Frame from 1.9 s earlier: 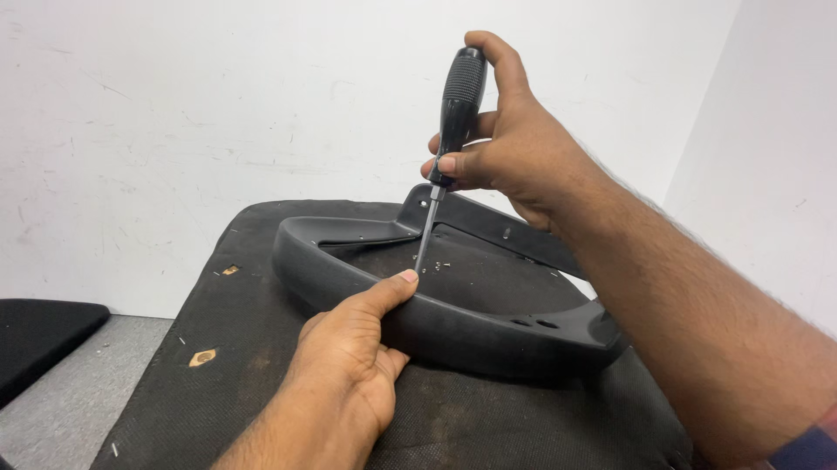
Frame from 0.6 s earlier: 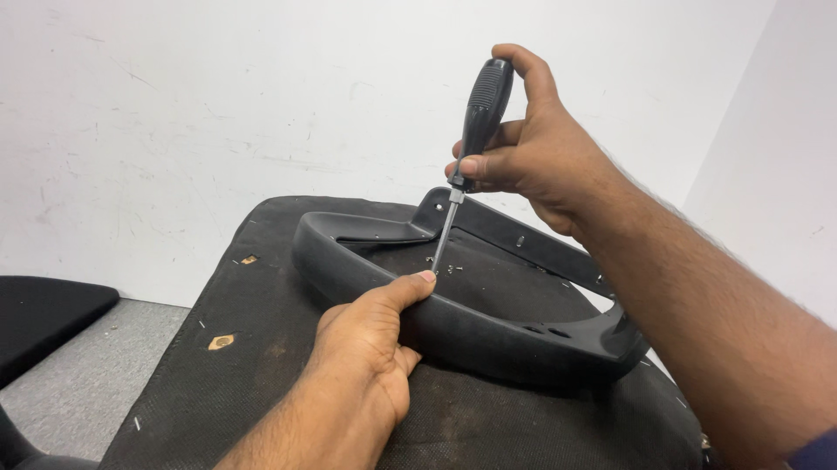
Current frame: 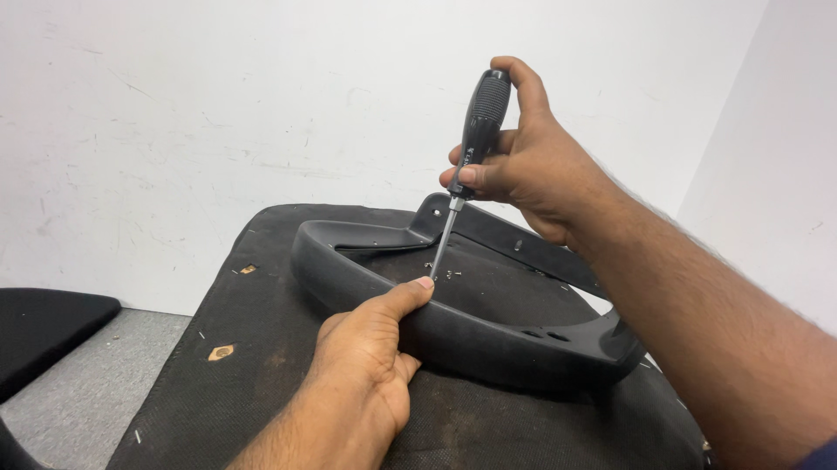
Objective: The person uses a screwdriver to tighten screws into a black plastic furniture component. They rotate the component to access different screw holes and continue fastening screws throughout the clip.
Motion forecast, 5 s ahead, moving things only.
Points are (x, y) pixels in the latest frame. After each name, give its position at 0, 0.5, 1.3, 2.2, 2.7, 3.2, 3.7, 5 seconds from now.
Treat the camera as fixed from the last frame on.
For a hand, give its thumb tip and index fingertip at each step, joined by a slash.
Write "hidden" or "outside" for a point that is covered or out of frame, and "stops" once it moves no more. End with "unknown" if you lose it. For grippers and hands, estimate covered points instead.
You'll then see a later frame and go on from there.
right hand: (458, 173)/(515, 58) (460, 175)/(513, 53) (467, 160)/(503, 48) (469, 149)/(512, 48) (465, 152)/(522, 64) (473, 169)/(510, 61) (467, 166)/(517, 72) (477, 168)/(510, 56)

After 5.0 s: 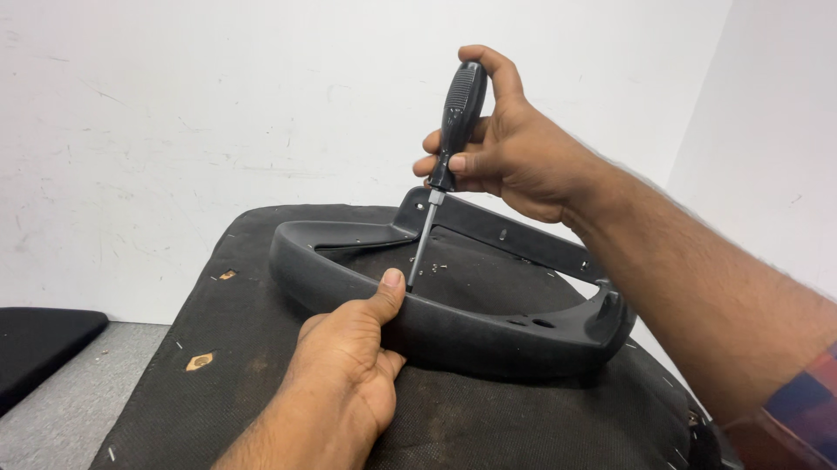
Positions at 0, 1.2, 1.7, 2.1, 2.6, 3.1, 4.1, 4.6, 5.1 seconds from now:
black-handled screwdriver: (445, 166) (454, 176) (460, 174) (530, 146) (562, 232) (515, 226) (458, 267) (450, 266) (455, 251)
black plastic chair armrest: (434, 330) (435, 334) (433, 334) (428, 332) (395, 312) (340, 294) (322, 265) (325, 264) (347, 256)
left hand: (393, 278)/(378, 326) (388, 279)/(373, 335) (384, 271)/(378, 323) (382, 269)/(376, 322) (329, 245)/(307, 290) (309, 236)/(303, 248) (362, 258)/(353, 263) (415, 280)/(361, 291) (430, 285)/(423, 295)
right hand: (454, 161)/(481, 44) (453, 164)/(500, 66) (449, 165)/(513, 55) (528, 141)/(628, 46) (540, 250)/(529, 243) (492, 260)/(494, 233) (455, 306)/(441, 278) (453, 302)/(435, 276) (453, 285)/(443, 268)

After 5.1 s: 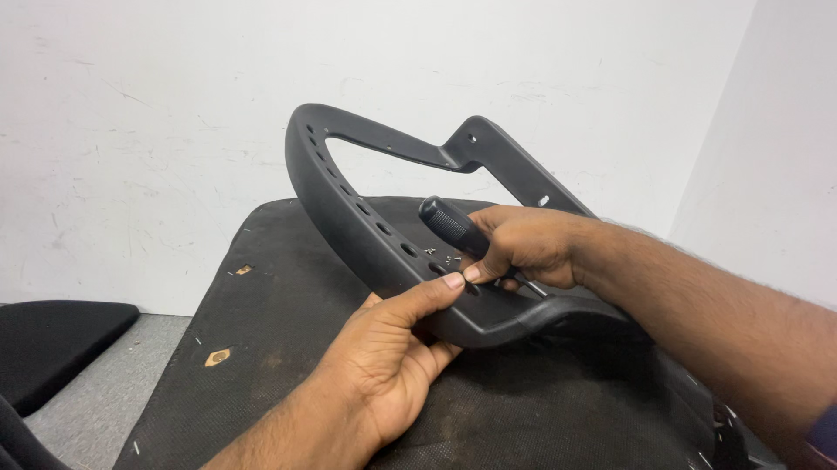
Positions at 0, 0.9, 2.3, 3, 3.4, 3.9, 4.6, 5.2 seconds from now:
black-handled screwdriver: (473, 243) (462, 243) (450, 232) (461, 230) (456, 243) (449, 248) (450, 262) (449, 266)
black plastic chair armrest: (366, 248) (365, 269) stops
left hand: (450, 275)/(442, 287) (438, 282)/(430, 307) (430, 283)/(428, 319) (430, 283)/(424, 306) (436, 279)/(433, 298) (436, 279)/(425, 304) (435, 279)/(432, 301) (435, 282)/(432, 301)
right hand: (471, 277)/(461, 260) (464, 272)/(464, 243) (457, 260)/(456, 238) (460, 275)/(454, 254) (450, 291)/(450, 261) (455, 291)/(449, 256) (446, 287)/(446, 281) (452, 288)/(449, 283)

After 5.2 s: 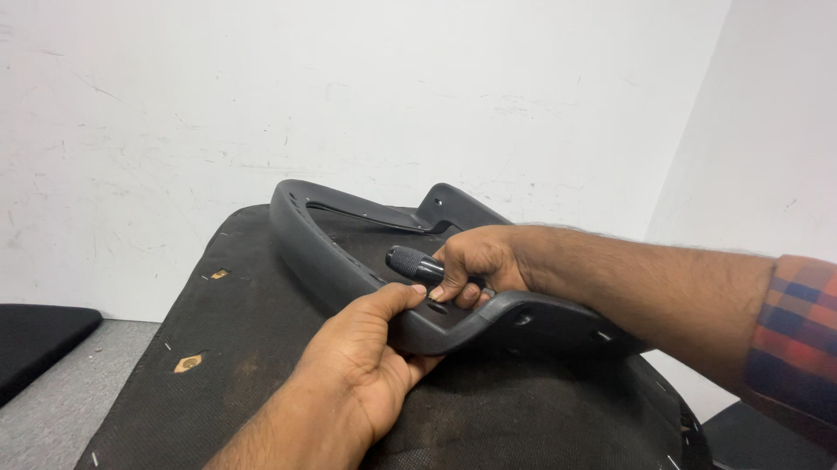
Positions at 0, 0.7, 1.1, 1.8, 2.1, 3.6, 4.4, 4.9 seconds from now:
black-handled screwdriver: (432, 272) (436, 273) (431, 270) (472, 226) (450, 253) (428, 274) (502, 138) (486, 141)
left hand: (417, 287)/(413, 307) (414, 288)/(410, 310) (416, 287)/(415, 307) (409, 289)/(399, 316) (409, 289)/(400, 312) stops
right hand: (434, 294)/(431, 288) (437, 289)/(433, 289) (434, 295)/(426, 290) (446, 225)/(441, 221) (441, 276)/(434, 266) (430, 295)/(423, 292) (507, 104)/(509, 77) (476, 134)/(573, 40)

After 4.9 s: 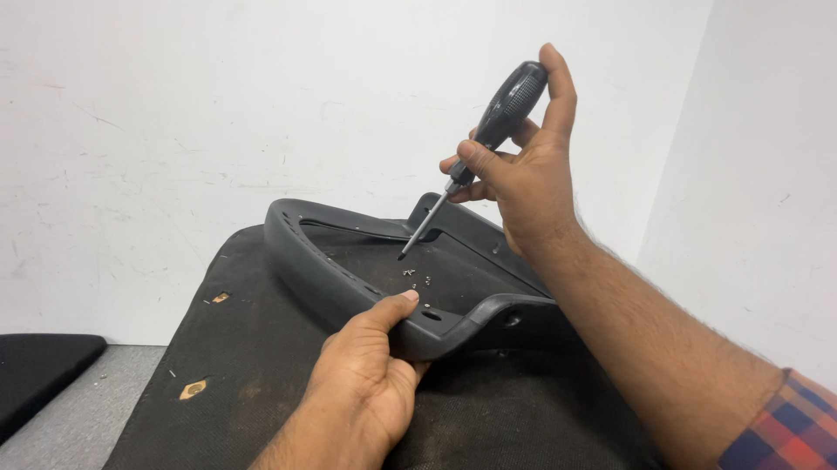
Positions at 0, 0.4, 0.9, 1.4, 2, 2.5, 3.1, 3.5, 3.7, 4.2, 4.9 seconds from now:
black-handled screwdriver: (476, 153) (484, 152) (481, 168) (466, 187) (460, 187) (458, 188) (453, 192) (452, 192) (449, 189) (451, 192) (454, 193)
right hand: (466, 147)/(555, 52) (464, 145)/(564, 58) (463, 152)/(537, 63) (448, 170)/(512, 80) (464, 157)/(506, 83) (439, 158)/(494, 81) (443, 179)/(488, 75) (430, 194)/(485, 73) (438, 196)/(478, 76) (447, 193)/(484, 85) (427, 187)/(491, 73)

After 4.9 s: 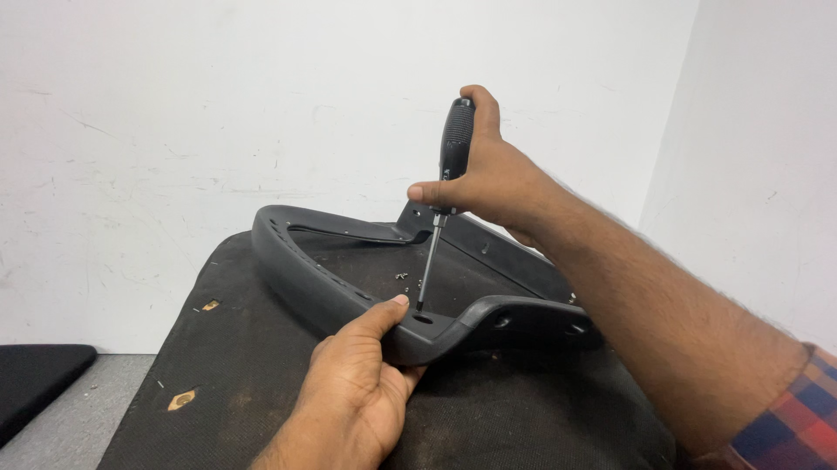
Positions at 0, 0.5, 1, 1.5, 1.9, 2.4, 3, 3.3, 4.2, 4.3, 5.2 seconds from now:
right hand: (417, 190)/(477, 75) (428, 198)/(474, 77) (447, 187)/(474, 88) (441, 178)/(468, 81) (430, 190)/(459, 70) (418, 196)/(468, 78) (436, 182)/(470, 81) (437, 182)/(471, 88) (430, 179)/(457, 88) (428, 184)/(455, 70) (437, 193)/(466, 88)

